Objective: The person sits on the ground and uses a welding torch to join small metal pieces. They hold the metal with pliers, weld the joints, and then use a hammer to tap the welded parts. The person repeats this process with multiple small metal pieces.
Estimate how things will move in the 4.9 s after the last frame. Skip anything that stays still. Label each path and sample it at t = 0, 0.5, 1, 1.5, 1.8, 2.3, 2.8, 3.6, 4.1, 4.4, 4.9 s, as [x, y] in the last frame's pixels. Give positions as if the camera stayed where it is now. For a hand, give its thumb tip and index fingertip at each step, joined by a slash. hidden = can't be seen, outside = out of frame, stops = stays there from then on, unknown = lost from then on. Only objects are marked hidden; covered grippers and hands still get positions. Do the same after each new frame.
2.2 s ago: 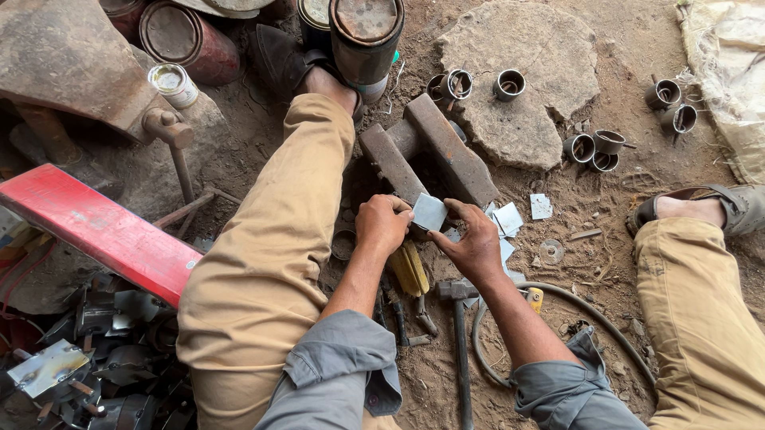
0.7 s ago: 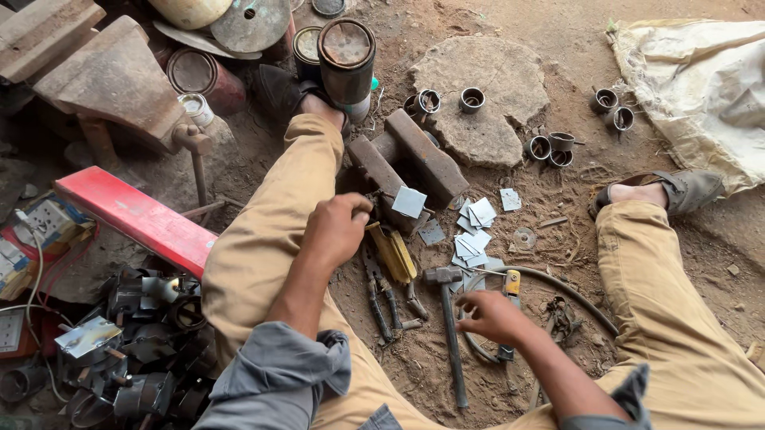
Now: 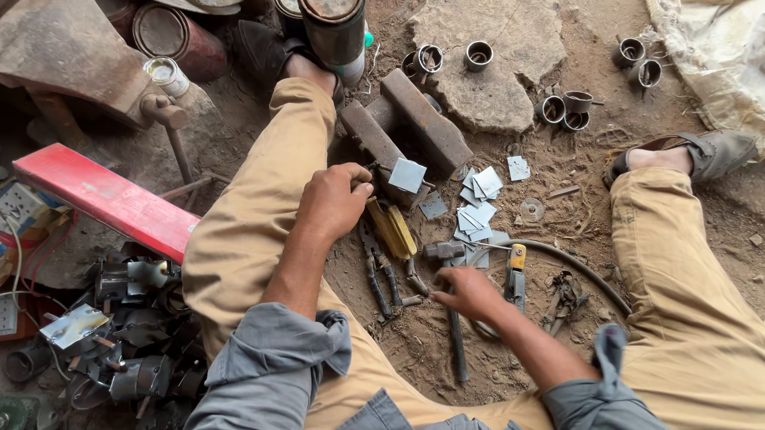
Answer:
metal pliers: [377, 265] [373, 253] [399, 283] [416, 252] [396, 207] stops
yellow and black welding electrode holder: [516, 277] [516, 277] [516, 277] [516, 277] [514, 289] [513, 287] [538, 272] [497, 196] [465, 194] stops
left hand: [369, 187]/[367, 178] [372, 191]/[368, 184] [412, 221]/[348, 182] [433, 267]/[424, 261] [402, 232]/[386, 227] [402, 230]/[383, 226] [404, 230]/[380, 224] [400, 243]/[377, 231] [405, 248]/[380, 238] stops
right hand: [428, 295]/[433, 286] [364, 293]/[377, 275] [405, 298]/[416, 300] [437, 284]/[442, 283] [505, 246]/[522, 260] [496, 270]/[520, 295] [528, 263]/[530, 273] [473, 213]/[499, 202] [442, 217]/[466, 201] stops

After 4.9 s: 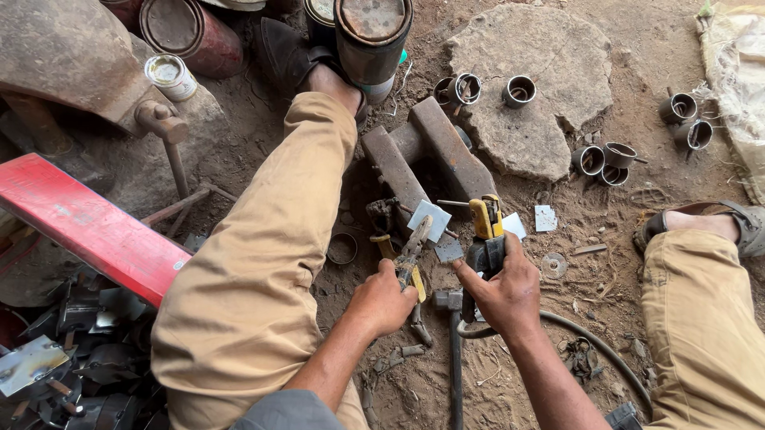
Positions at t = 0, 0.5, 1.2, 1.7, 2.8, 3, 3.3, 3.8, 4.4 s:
metal pliers: [409, 253] [409, 255] [407, 258] [408, 255] [406, 260] [407, 258] [409, 265] [409, 274] [405, 272]
yellow and black welding electrode holder: [488, 246] [491, 246] [485, 248] [498, 245] [516, 249] [530, 255] [509, 272] [498, 269] [495, 301]
left hand: [410, 291]/[385, 272] [409, 292]/[384, 272] [411, 291]/[384, 271] [412, 290]/[385, 274] [413, 292]/[386, 275] [412, 292]/[386, 273] [410, 300]/[387, 286] [409, 316]/[383, 297] [403, 311]/[375, 289]
right hand: [457, 264]/[483, 253] [459, 263]/[486, 255] [458, 267]/[481, 254] [466, 262]/[494, 251] [473, 260]/[506, 252] [489, 272]/[522, 265] [476, 288]/[501, 277] [469, 288]/[491, 277] [463, 311]/[484, 300]

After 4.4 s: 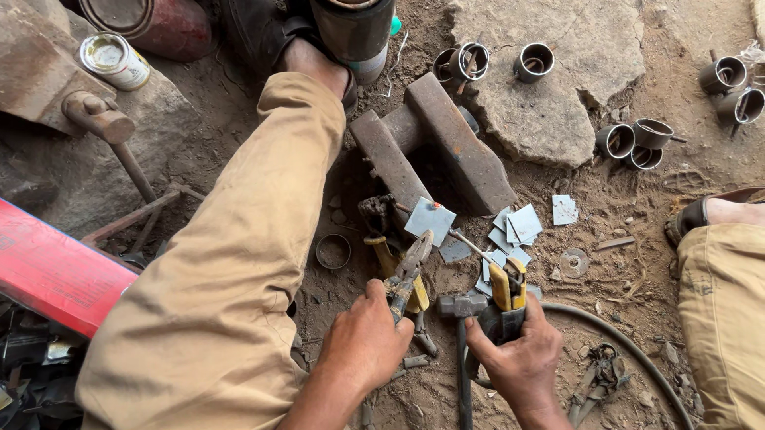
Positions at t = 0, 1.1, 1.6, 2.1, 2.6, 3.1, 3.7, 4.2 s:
metal pliers: [405, 276] [404, 275] [404, 275] [403, 275] [404, 275] [403, 275] [405, 273] [387, 266]
yellow and black welding electrode holder: [508, 307] [498, 302] [497, 301] [504, 304] [497, 302] [495, 301] [528, 305] [471, 315]
left hand: [404, 322]/[373, 296] [400, 322]/[370, 299] [402, 321]/[369, 297] [402, 324]/[368, 295] [402, 323]/[371, 294] [398, 324]/[370, 298] [403, 321]/[372, 296] [386, 313]/[352, 284]
right hand: [472, 318]/[495, 305] [463, 316]/[485, 299] [463, 317]/[487, 295] [467, 314]/[491, 300] [464, 315]/[488, 301] [462, 315]/[485, 296] [482, 314]/[508, 306] [446, 325]/[469, 301]

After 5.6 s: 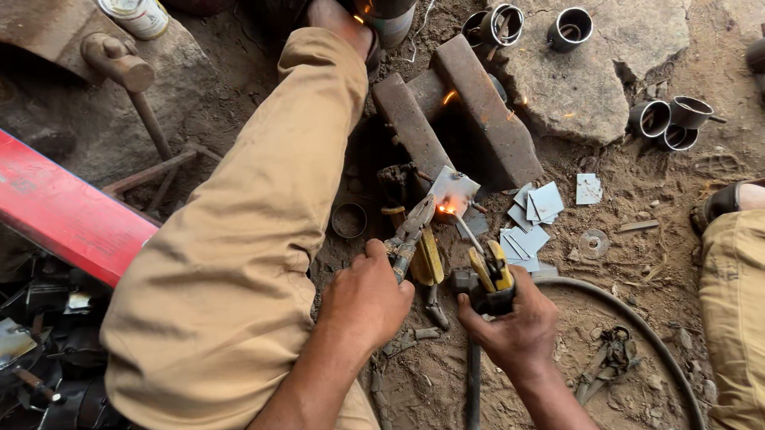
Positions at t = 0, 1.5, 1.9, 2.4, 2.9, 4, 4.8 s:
yellow and black welding electrode holder: [495, 285] [497, 286] [487, 282] [482, 279] [504, 286] [482, 280] [526, 239]
right hand: [464, 294]/[489, 277] [464, 292]/[489, 277] [458, 294]/[481, 277] [453, 293]/[478, 274] [463, 289]/[488, 275] [453, 295]/[477, 279] [484, 259]/[512, 256]

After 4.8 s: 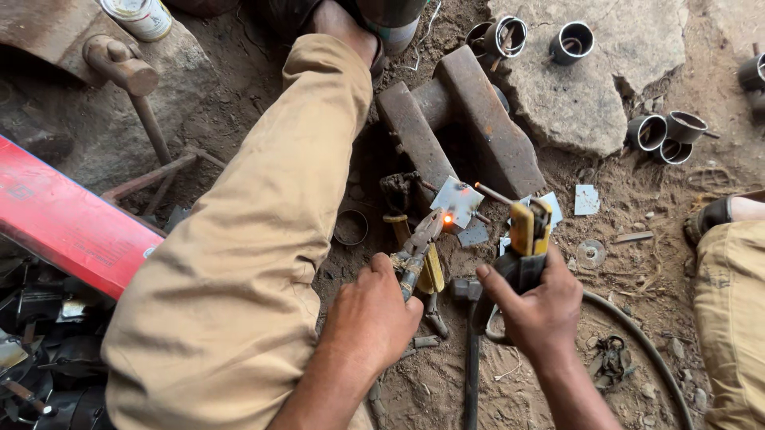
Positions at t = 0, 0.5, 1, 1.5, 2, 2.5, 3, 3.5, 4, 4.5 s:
metal pliers: [415, 256] [430, 250] [435, 250] [434, 251] [437, 253] [436, 250] [435, 251] [435, 251] [432, 250] [418, 240]
yellow and black welding electrode holder: [526, 248] [506, 226] [499, 219] [495, 221] [519, 219] [499, 223] [494, 224] [534, 220] [585, 270] [556, 333]
left hand: [411, 302]/[377, 275] [428, 298]/[394, 271] [431, 295]/[395, 265] [426, 293]/[400, 273] [428, 296]/[401, 274] [432, 297]/[399, 270] [422, 292]/[399, 272] [424, 295]/[399, 273] [413, 295]/[389, 266] [400, 280]/[391, 257]
right hand: [484, 268]/[512, 265] [475, 252]/[503, 241] [473, 248]/[495, 240] [471, 251]/[500, 250] [489, 239]/[508, 235] [476, 250]/[498, 243] [471, 253]/[496, 249] [502, 244]/[524, 239] [543, 280]/[571, 278] [532, 311]/[534, 315]

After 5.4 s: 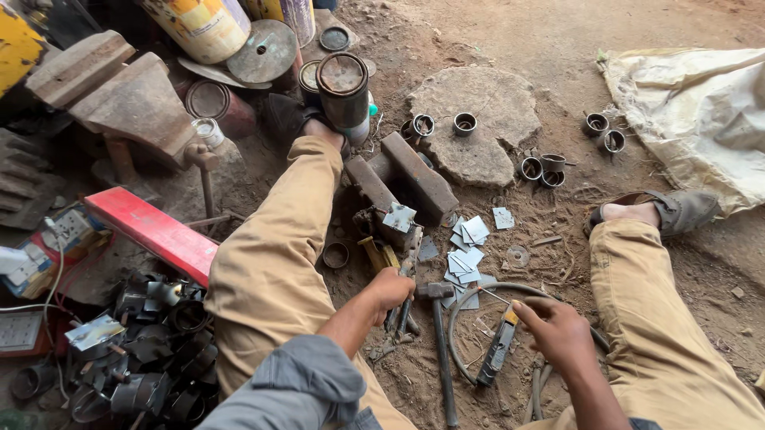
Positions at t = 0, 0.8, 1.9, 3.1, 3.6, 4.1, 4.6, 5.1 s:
metal pliers: [406, 268] [406, 261] [408, 252] [202, 263] [129, 353] [118, 337] [102, 328] [413, 272]
small square metal plate workpiece: [399, 217] [399, 217] [404, 215] [163, 211] [96, 318] hidden hidden hidden
left hand: [416, 287]/[416, 286] [410, 279]/[414, 278] [408, 271]/[412, 253] [215, 302]/[229, 290] [135, 375]/[135, 380] [112, 343]/[140, 336] [99, 400]/[137, 330] [424, 298]/[427, 279]
right hand: [512, 303]/[525, 301] [477, 301]/[487, 289] [472, 308]/[484, 294] [485, 294]/[496, 288] unknown

